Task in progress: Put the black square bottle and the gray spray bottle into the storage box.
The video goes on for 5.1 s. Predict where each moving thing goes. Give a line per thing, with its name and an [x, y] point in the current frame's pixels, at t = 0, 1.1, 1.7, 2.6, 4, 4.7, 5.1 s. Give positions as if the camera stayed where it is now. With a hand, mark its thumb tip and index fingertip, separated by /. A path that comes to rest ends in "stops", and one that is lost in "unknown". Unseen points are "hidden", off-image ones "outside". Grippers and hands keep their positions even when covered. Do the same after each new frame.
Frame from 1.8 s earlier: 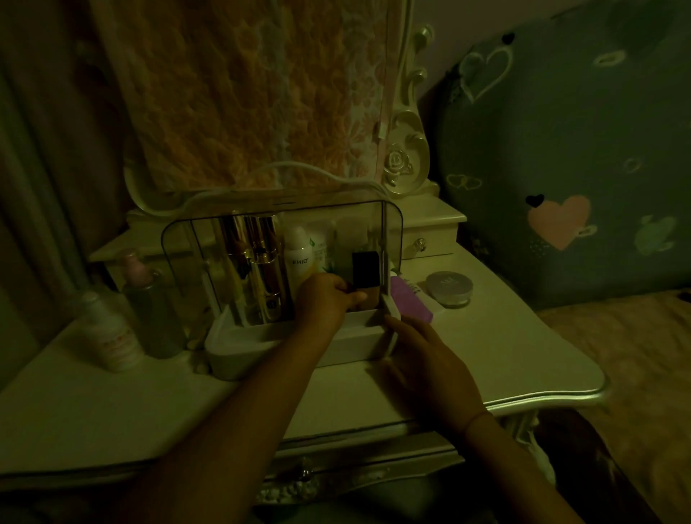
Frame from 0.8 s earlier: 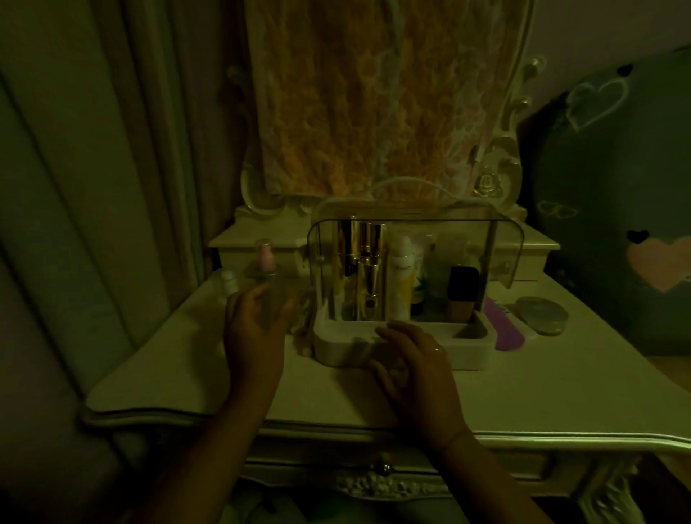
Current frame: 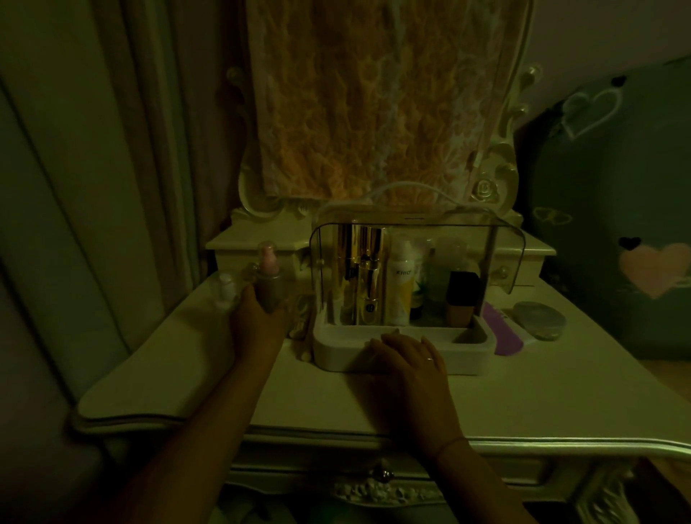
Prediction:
gray spray bottle with pink nozzle: [270, 290] [279, 313] [297, 352] [438, 284] [433, 289] stops
left hand: [288, 298]/[266, 285] [294, 336]/[270, 308] [310, 387]/[297, 354] [455, 301]/[427, 288] [439, 302]/[428, 307] [431, 352]/[427, 336] [421, 351]/[416, 336]
right hand: [375, 378]/[371, 341] [374, 376]/[370, 340] [379, 377]/[376, 339] [464, 388]/[464, 347] [461, 385]/[463, 346] [467, 374]/[467, 342] [523, 351]/[518, 325]

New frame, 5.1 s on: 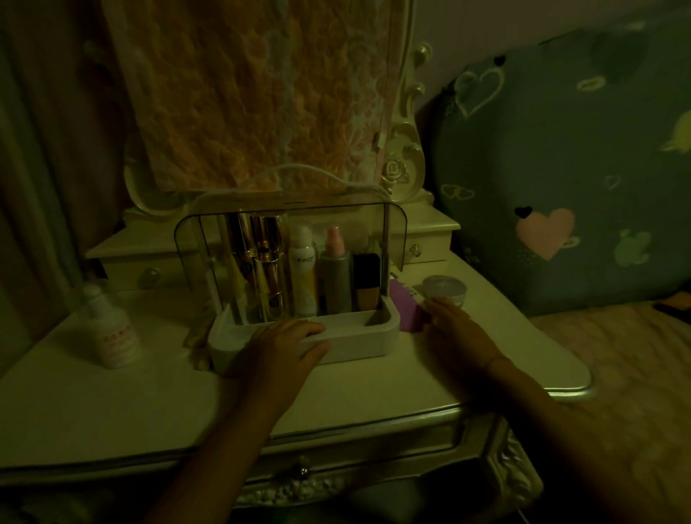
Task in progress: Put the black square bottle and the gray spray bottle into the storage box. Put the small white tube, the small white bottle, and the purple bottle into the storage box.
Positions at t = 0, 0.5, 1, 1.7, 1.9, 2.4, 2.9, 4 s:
small white tube: [416, 295] [416, 295] [416, 295] [420, 297] [423, 298] [441, 295] [483, 306] [260, 309]
left hand: [326, 341]/[322, 325] [326, 339]/[322, 324] [326, 342]/[322, 326] [326, 345]/[322, 328] [326, 344]/[322, 327] [326, 342]/[321, 326] [327, 341]/[322, 325] [268, 318]/[272, 306]
right hand: [427, 324]/[423, 300] [418, 332]/[419, 310] [415, 293]/[422, 283] [422, 306]/[430, 308] [423, 305]/[433, 311] [459, 297]/[463, 299] [500, 271]/[498, 270] [268, 284]/[267, 277]

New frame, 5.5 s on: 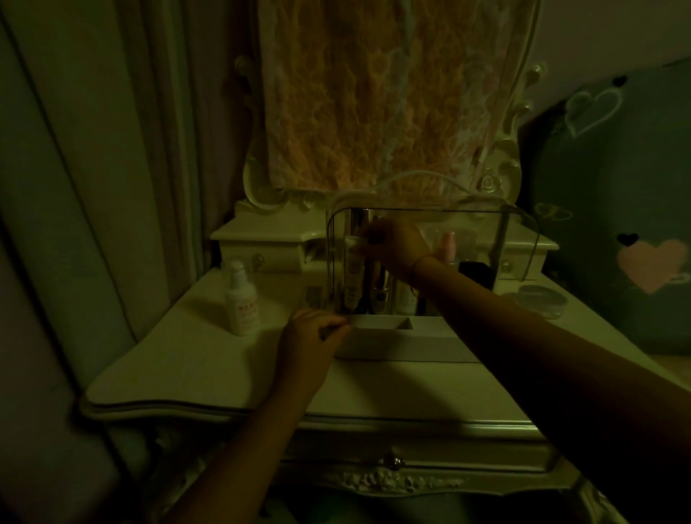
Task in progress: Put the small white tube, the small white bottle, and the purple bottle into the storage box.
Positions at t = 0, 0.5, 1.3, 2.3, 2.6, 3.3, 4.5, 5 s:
small white tube: [353, 273] [351, 275] [363, 260] stops
small white pump bottle: [242, 303] [242, 303] [242, 303] [240, 296] [240, 296] [315, 300] [359, 290] [352, 300]
left hand: [348, 325]/[346, 317] [350, 323]/[348, 315] [346, 322]/[346, 314] [258, 301]/[207, 289] [259, 302]/[235, 286] [325, 307]/[312, 286] [374, 301]/[354, 277] [365, 316]/[347, 293]
right hand: [353, 243]/[354, 239] [354, 243]/[354, 238] [375, 253]/[376, 243] [415, 342]/[411, 326] [416, 345]/[412, 327] [415, 341]/[413, 326] [415, 337]/[413, 324] [414, 335]/[412, 322]

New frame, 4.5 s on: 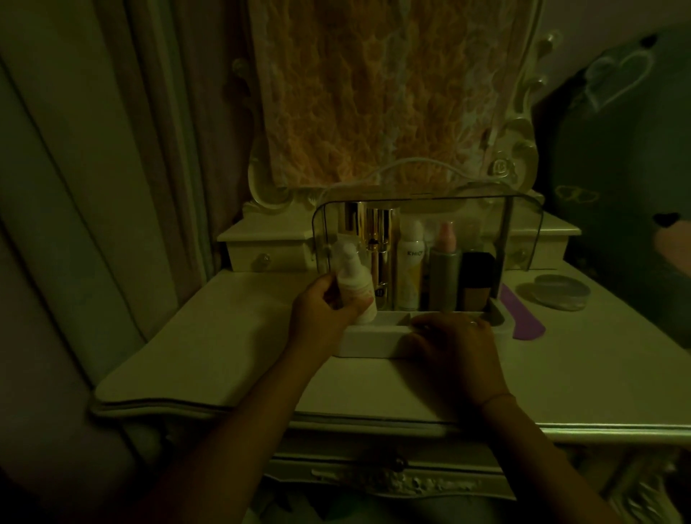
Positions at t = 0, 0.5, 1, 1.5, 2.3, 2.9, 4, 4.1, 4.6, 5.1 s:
small white pump bottle: [355, 286] [349, 297] stops
purple squeeze bottle: [523, 317] [523, 317] [523, 317] [523, 317] [518, 305] [542, 287] [561, 303] [532, 303] [395, 272] [389, 288]
left hand: [368, 297]/[349, 273] [362, 312]/[344, 290] [356, 315]/[346, 292] [392, 341]/[382, 320] [419, 338]/[417, 310] [417, 337]/[416, 311] [405, 321]/[408, 315] [399, 318]/[402, 315] [348, 316]/[314, 296] [351, 317]/[325, 297]
right hand: [413, 334]/[411, 320] [411, 331]/[410, 318] [412, 330]/[410, 318] [504, 325]/[510, 311] [504, 311]/[523, 327] [556, 273]/[562, 268] [551, 317]/[557, 292] [527, 318]/[525, 292] [390, 283]/[393, 267] [387, 303]/[393, 278]

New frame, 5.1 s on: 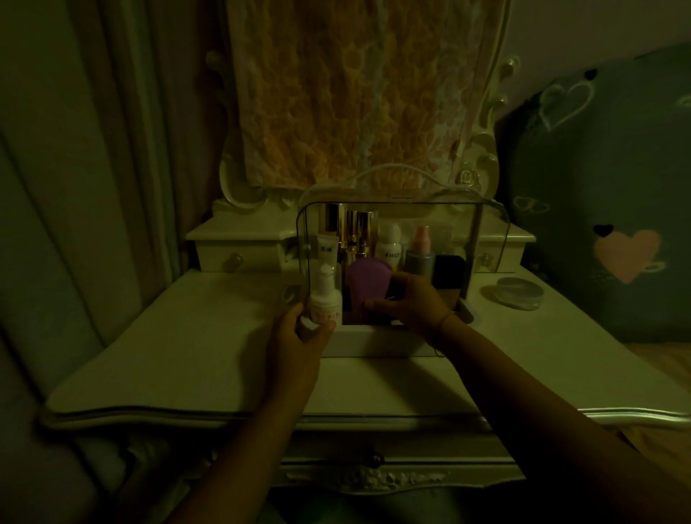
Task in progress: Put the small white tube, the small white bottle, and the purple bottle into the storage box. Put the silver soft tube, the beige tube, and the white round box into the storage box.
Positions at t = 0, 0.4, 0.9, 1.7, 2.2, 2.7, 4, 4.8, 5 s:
silver soft tube: [289, 297] [289, 297] [289, 297] [280, 301] [256, 286] [345, 314] [418, 278] [406, 286] [407, 286]
left hand: [331, 317]/[304, 298] [331, 319]/[303, 299] [293, 307]/[273, 299] [288, 302]/[266, 319] [255, 313]/[254, 311] [353, 351]/[348, 332] [383, 346]/[383, 324] stops
right hand: [366, 304]/[371, 279] [367, 310]/[370, 282] [408, 328]/[410, 304] [404, 365]/[401, 339] [402, 356]/[403, 336] [365, 351]/[374, 324] [417, 293]/[419, 296] [407, 299]/[405, 294] [410, 300]/[408, 291]

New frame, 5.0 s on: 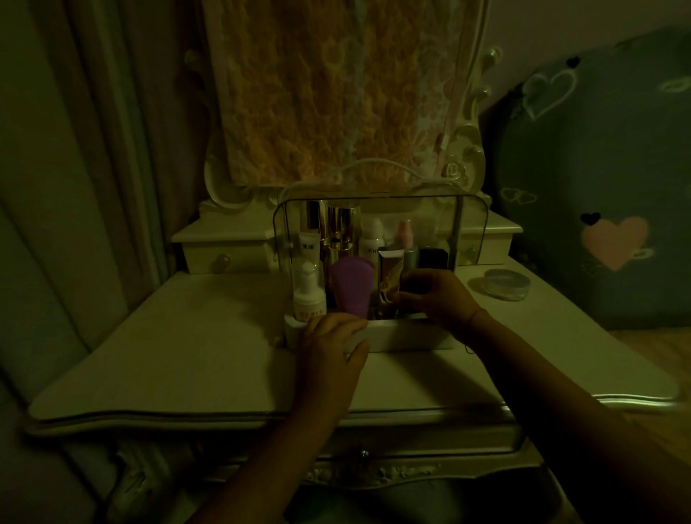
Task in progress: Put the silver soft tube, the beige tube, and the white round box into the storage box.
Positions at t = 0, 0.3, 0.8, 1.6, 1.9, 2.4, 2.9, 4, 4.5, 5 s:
slim beige tube: [279, 337] [279, 337] [279, 337] [261, 343] [250, 346] [251, 329] [337, 332] [401, 286] [390, 291] [390, 291]
left hand: [367, 340]/[365, 321] [343, 336]/[345, 321] [271, 306]/[267, 302] [274, 321]/[266, 310] [267, 340]/[269, 318] [254, 328]/[260, 324] [344, 336]/[346, 316] [368, 354]/[367, 347] stops
right hand: [393, 294]/[392, 286] [427, 303]/[430, 286] [420, 338]/[420, 315] [421, 343]/[420, 317] [421, 342]/[420, 317] [421, 342]/[421, 318] [368, 337]/[366, 315] [394, 282]/[401, 277] [386, 298]/[392, 292] [387, 299]/[393, 291]

